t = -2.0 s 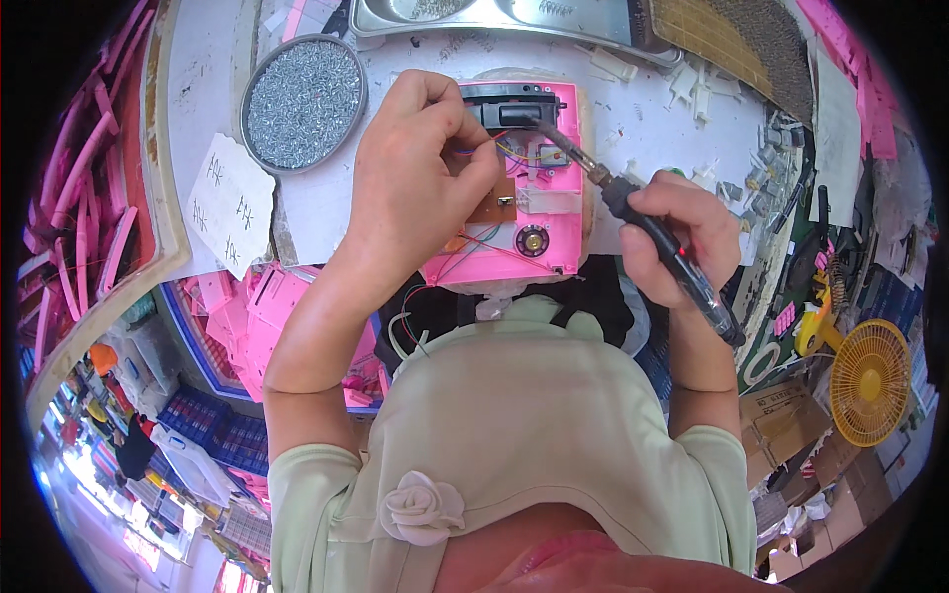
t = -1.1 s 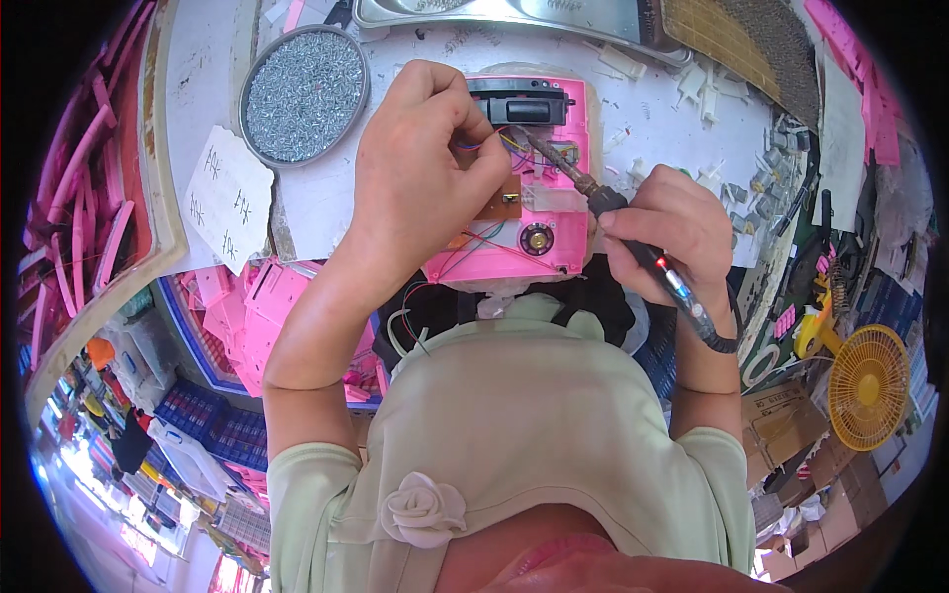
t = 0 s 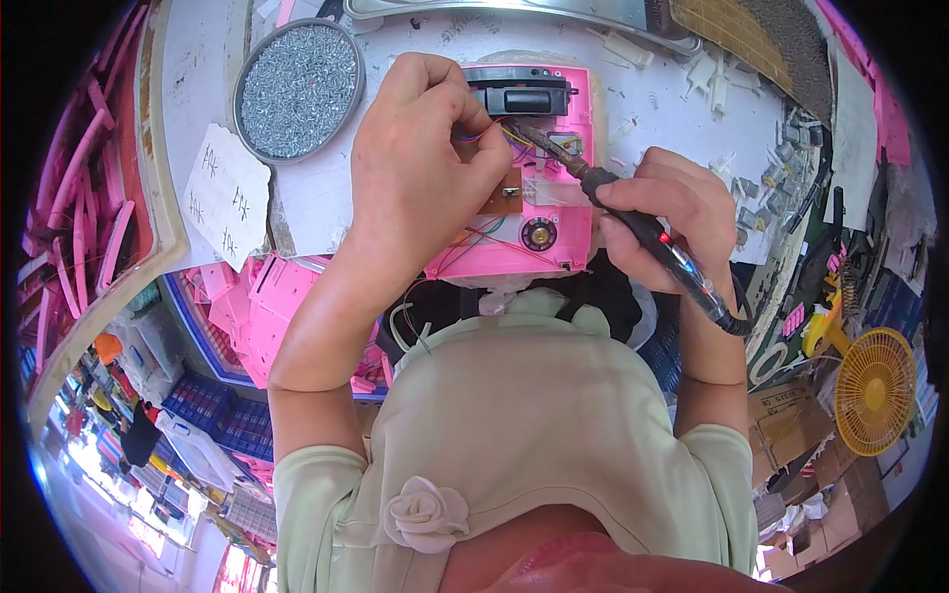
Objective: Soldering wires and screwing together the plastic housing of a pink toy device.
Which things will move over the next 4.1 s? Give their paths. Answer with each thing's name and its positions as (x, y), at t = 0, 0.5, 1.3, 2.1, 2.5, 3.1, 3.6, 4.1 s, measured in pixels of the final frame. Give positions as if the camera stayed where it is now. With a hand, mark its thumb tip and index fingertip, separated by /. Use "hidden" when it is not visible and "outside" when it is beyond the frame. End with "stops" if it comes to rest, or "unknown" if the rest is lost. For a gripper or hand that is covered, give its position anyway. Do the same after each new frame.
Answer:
black soldering iron: (638, 221) (640, 219) (681, 241) (711, 239) (718, 243) (675, 271) (664, 265) (680, 267)
left hand: (480, 129)/(471, 125) (484, 125)/(474, 124) (485, 128)/(473, 124) (549, 190)/(557, 174) (533, 186)/(536, 173) (512, 218)/(515, 205) stops
right hand: (606, 212)/(604, 188) (608, 206)/(608, 185) (654, 239)/(672, 211) (684, 235)/(708, 205) (693, 242)/(717, 216) (648, 276)/(650, 252) (634, 266)/(634, 241) (656, 267)/(658, 240)

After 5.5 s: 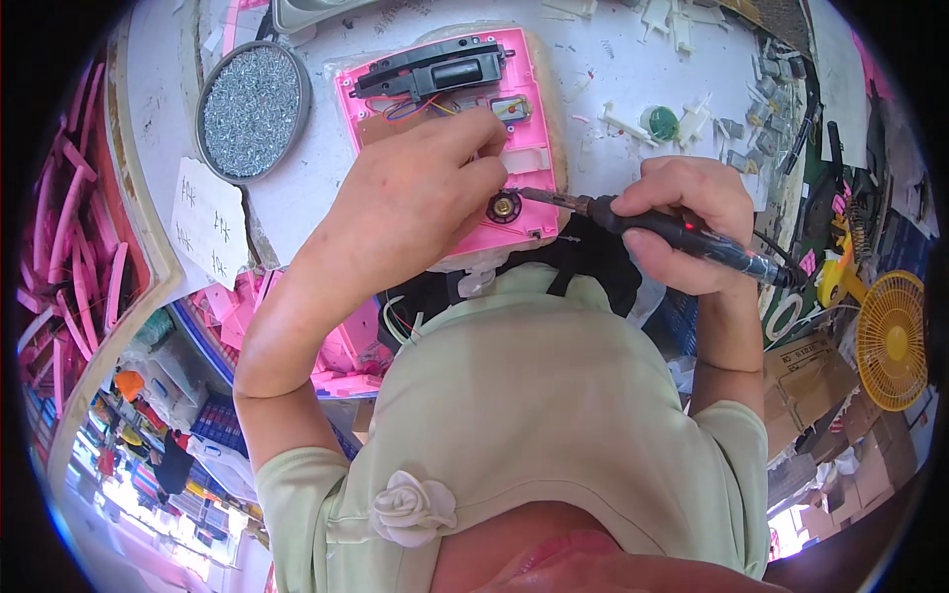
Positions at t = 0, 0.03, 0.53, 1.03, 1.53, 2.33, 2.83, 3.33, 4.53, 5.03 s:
black soldering iron: (657, 225) (657, 225) (648, 221) (678, 226) (857, 330) hidden hidden hidden hidden hidden
left hand: (477, 195)/(488, 179) (475, 195)/(489, 178) (479, 198)/(489, 181) (481, 197)/(487, 182) (466, 192)/(475, 179) (451, 205)/(466, 177) (469, 189)/(483, 151) (490, 158)/(505, 116) (483, 126)/(484, 102) (474, 115)/(481, 90)
right hand: (627, 236)/(621, 205) (626, 235)/(620, 205) (613, 225)/(609, 197) (658, 225)/(659, 195) (859, 313)/(863, 307) (806, 238)/(809, 229) (522, 108)/(548, 99) (532, 109)/(551, 107) (544, 124)/(554, 112) (518, 147)/(520, 95)

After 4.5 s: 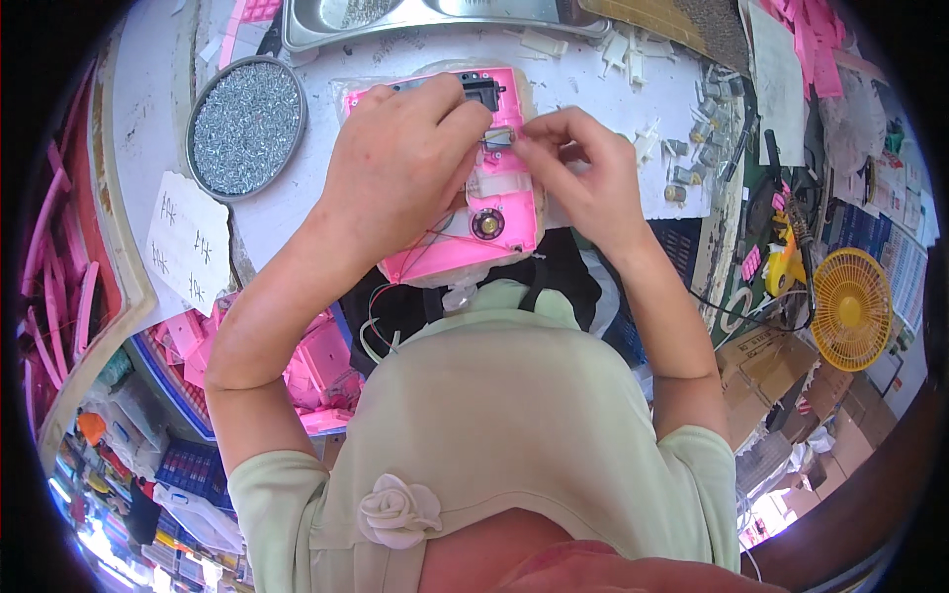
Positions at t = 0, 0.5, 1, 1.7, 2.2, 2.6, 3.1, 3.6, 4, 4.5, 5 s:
pink plastic back cover: hidden hidden hidden hidden hidden hidden (442, 41) (453, 160) (446, 167) (447, 164) (437, 167)
left hand: (470, 153)/(475, 132) (461, 144)/(472, 121) (446, 165)/(467, 134) (422, 188)/(449, 155) (421, 248)/(458, 206) (491, 16)/outside (397, 95)/(398, 52) (431, 212)/(357, 119) (422, 224)/(351, 144) (413, 222)/(346, 151) (401, 226)/(347, 162)
right hand: (521, 152)/(528, 141) (497, 173)/(502, 126) (736, 16)/(740, 5) (760, 1)/outside outside unknown

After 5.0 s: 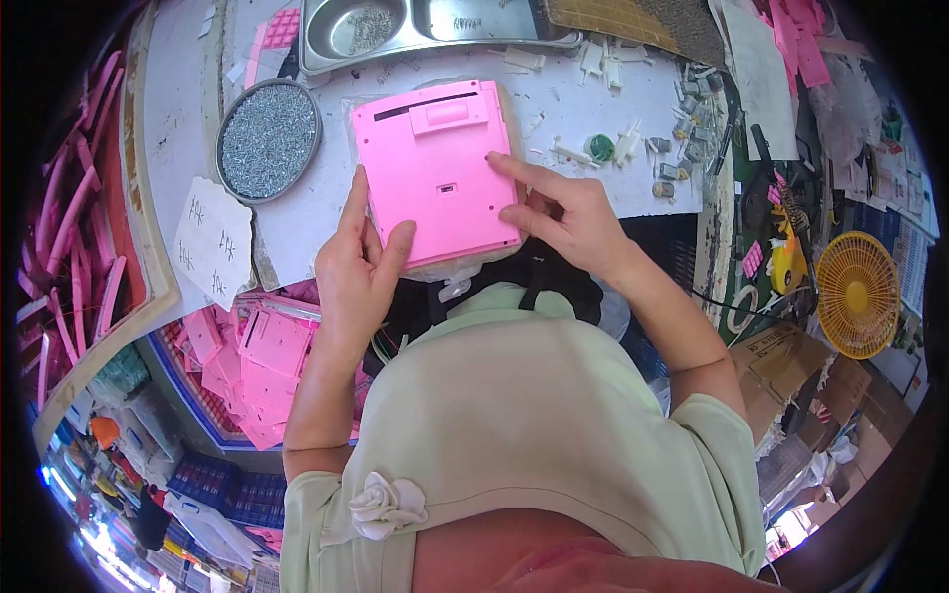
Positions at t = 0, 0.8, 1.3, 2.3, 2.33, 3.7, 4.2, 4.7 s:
thin red and black lead wires: hidden hidden hidden (396, 273) (395, 273) (376, 303) stops
left hand: (405, 227)/(358, 172) (436, 232)/(407, 158) (444, 235)/(414, 160) (404, 278)/(397, 278) (405, 276)/(401, 279) (271, 156)/(265, 152) (417, 199)/(386, 210) (442, 221)/(435, 212)
right hand: (508, 216)/(495, 164) (503, 226)/(500, 164) (491, 242)/(496, 168) (423, 254)/(378, 234) (422, 254)/(379, 234) (422, 231)/(395, 198) (485, 136)/(467, 116) unknown

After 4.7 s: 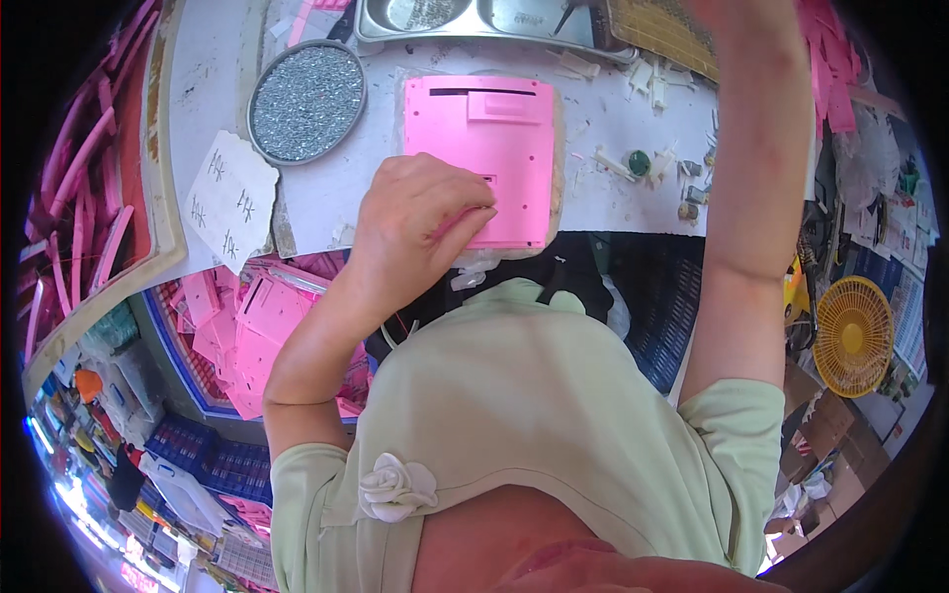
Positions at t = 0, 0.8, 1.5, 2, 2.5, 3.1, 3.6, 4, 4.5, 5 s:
left hand: (482, 211)/(478, 201) (339, 164)/(334, 171) (423, 109)/(400, 105) (309, 129)/(294, 126) (293, 108)/(287, 110) (304, 119)/(293, 118) (443, 173)/(435, 163) (510, 215)/(519, 202) (401, 141)/(399, 123) (311, 105)/(303, 105)

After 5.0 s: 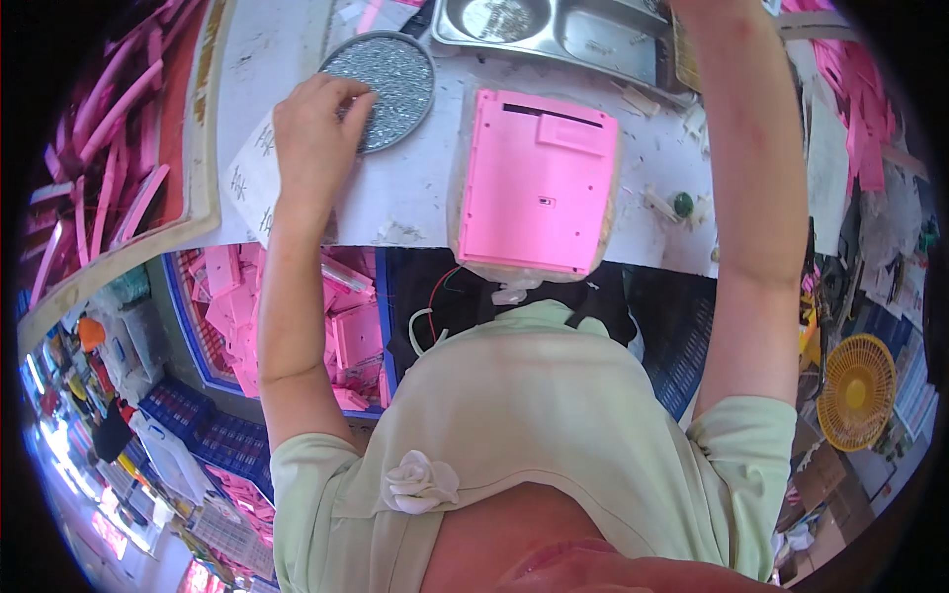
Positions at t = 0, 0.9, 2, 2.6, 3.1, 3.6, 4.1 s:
gray electric screwdriver: hidden (806, 311) (756, 329) (691, 385) (696, 349) (731, 257) (747, 110)
left hand: (368, 100)/(359, 98) (547, 248)/(550, 233) (337, 86)/(325, 90) (536, 232)/(526, 229) (542, 234)/(530, 228) (539, 236)/(528, 234) (540, 239)/(530, 236)

